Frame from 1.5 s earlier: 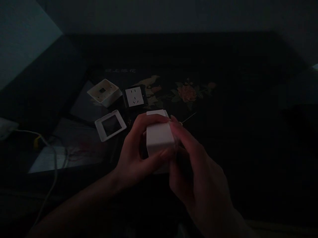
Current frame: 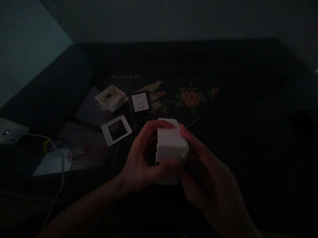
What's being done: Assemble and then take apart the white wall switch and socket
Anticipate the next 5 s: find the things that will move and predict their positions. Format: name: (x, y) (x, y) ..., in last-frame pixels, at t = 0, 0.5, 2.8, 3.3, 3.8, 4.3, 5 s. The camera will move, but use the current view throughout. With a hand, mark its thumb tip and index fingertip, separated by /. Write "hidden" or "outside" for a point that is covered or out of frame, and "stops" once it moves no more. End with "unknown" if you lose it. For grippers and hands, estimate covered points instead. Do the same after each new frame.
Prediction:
white wall switch box with dark mechanism: (170, 149) (174, 147) (169, 148) (201, 156) (204, 157) (204, 158) (204, 160)
white square switch cover frame: (183, 153) hidden (180, 144) (187, 155) stops
left hand: (186, 161)/(173, 131) (188, 170)/(179, 137) (168, 157)/(161, 116) (198, 197)/(187, 127) (203, 203)/(190, 127) (203, 206)/(192, 128) (196, 193)/(197, 135)
right hand: (179, 164)/(175, 128) (188, 168)/(178, 132) (178, 168)/(194, 126) (212, 166)/(214, 127) (202, 167)/(201, 129) (192, 166)/(202, 128) (191, 161)/(199, 133)

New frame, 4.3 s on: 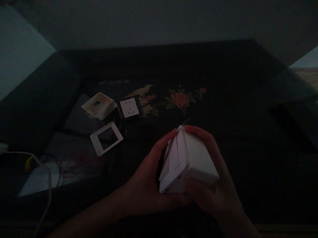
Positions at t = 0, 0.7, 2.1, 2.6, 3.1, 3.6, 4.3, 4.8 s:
white wall switch box with dark mechanism: (190, 161) (190, 163) (177, 159) (184, 161) (203, 163) (207, 170) stops
white square switch cover frame: (174, 159) (175, 161) (164, 154) (164, 141) (116, 116) (152, 132) (149, 133) (144, 128)
white rectangular rocker cover: hidden hidden hidden (172, 147) (190, 145) (191, 151) stops
white rectangular rocker cover: hidden hidden hidden (165, 162) (178, 161) (179, 168) stops
left hand: (193, 210)/(177, 132) (185, 197)/(182, 139) (162, 158)/(173, 146) (160, 141)/(168, 128) (108, 110)/(115, 105) (156, 138)/(160, 127) (153, 139)/(161, 132) (142, 133)/(149, 126)
right hand: (179, 171)/(187, 131) (179, 166)/(185, 136) (166, 160)/(175, 139) (173, 159)/(182, 135) (201, 164)/(202, 130) (199, 172)/(202, 135) (198, 176)/(201, 136) (197, 176)/(201, 138)

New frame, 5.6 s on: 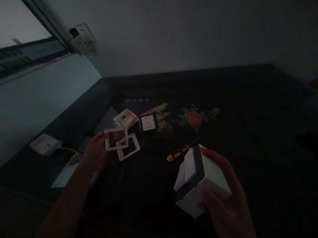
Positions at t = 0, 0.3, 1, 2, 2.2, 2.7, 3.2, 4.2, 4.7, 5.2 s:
white wall switch box with dark mechanism: (201, 180) (203, 182) (215, 180) (168, 150) (172, 156) (178, 171) (177, 170) (176, 172) (178, 170) (178, 168)
yellow and black screwdriver: (182, 151) (182, 151) (182, 151) (193, 148) (195, 148) (244, 154) (235, 162) (233, 167) (232, 169) (221, 161)
white rectangular rocker cover: (189, 164) (190, 165) (212, 162) (164, 151) (168, 157) (182, 171) (181, 169) (179, 174) (176, 170) (175, 169)
white rectangular rocker cover: (180, 177) (181, 178) (193, 169) (156, 155) (160, 162) (170, 174) (170, 174) (171, 178) (169, 175) (169, 173)
left hand: (108, 130)/(111, 131) (117, 133)/(116, 127) (177, 198)/(182, 146) (172, 167)/(156, 130) (176, 176)/(164, 137) (176, 186)/(184, 155) (178, 188)/(183, 155) (180, 186)/(184, 156) (183, 188)/(180, 150) (181, 185)/(177, 147)
right hand: (195, 184)/(200, 154) (197, 183)/(202, 153) (226, 187)/(226, 150) (181, 155)/(176, 158) (201, 150)/(190, 149) (239, 154)/(266, 141) (227, 161)/(248, 153) unknown

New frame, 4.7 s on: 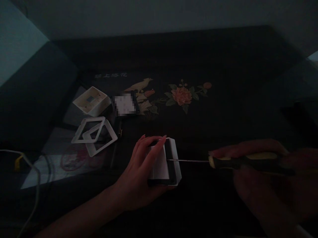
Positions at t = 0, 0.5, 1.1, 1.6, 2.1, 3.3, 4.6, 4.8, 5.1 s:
white wall switch box with dark mechanism: (164, 162) (163, 159) (163, 157) (161, 156) (161, 160) (160, 158) (161, 156) stops
yellow and black screwdriver: (236, 163) (218, 149) (211, 147) (217, 151) (224, 155) (216, 139) (222, 140) (186, 174) (185, 171)
white rectangular rocker cover: (162, 163) (160, 161) (159, 158) (161, 159) (158, 163) (160, 156) (136, 138) stops
white rectangular rocker cover: (153, 169) (153, 167) (152, 163) (152, 165) (149, 168) (150, 164) (153, 156) stops
left hand: (171, 179)/(165, 138) (168, 175)/(161, 134) (169, 176)/(161, 134) (168, 172)/(163, 133) (168, 175)/(162, 138) (168, 169)/(162, 138) (133, 140)/(141, 126) (145, 150)/(157, 141) (148, 151)/(158, 140)
right hand: (227, 169)/(287, 159) (223, 144)/(247, 139) (219, 146)/(242, 141) unknown

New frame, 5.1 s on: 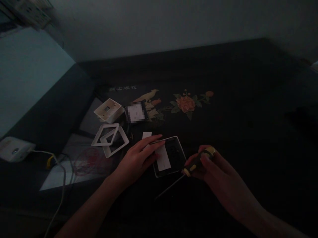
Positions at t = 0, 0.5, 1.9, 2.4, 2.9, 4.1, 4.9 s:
white wall switch box with dark mechanism: (169, 157) (188, 166) (178, 162) (177, 164) (178, 164) (176, 169) (176, 169)
yellow and black screwdriver: (190, 169) (215, 145) hidden hidden hidden (245, 141) (244, 144)
white rectangular rocker cover: (162, 157) (190, 172) (179, 162) (178, 164) (176, 165) (182, 168) (137, 152)
left hand: (157, 153)/(165, 143) (169, 174)/(171, 169) (190, 187)/(183, 141) (188, 184)/(181, 143) (189, 186)/(181, 141) (191, 200)/(188, 151) (139, 158)/(138, 139)
right hand: (202, 151)/(198, 153) (230, 131)/(224, 133) unknown

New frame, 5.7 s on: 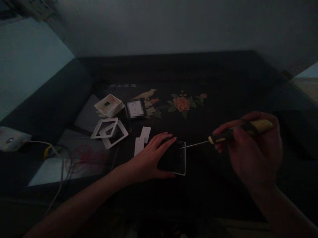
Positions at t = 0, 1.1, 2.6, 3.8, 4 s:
white wall switch box with dark mechanism: (171, 157) (177, 147) stops
yellow and black screwdriver: (226, 136) (215, 125) (199, 118) (197, 121) (200, 119)
left hand: (173, 177)/(178, 139) (173, 163)/(174, 131) (176, 167)/(171, 128) (173, 163)/(172, 129) (174, 164)/(172, 130)
right hand: (229, 127)/(243, 120) (197, 123)/(210, 117) (198, 114)/(189, 112) (197, 128)/(180, 113) (196, 117)/(191, 112)

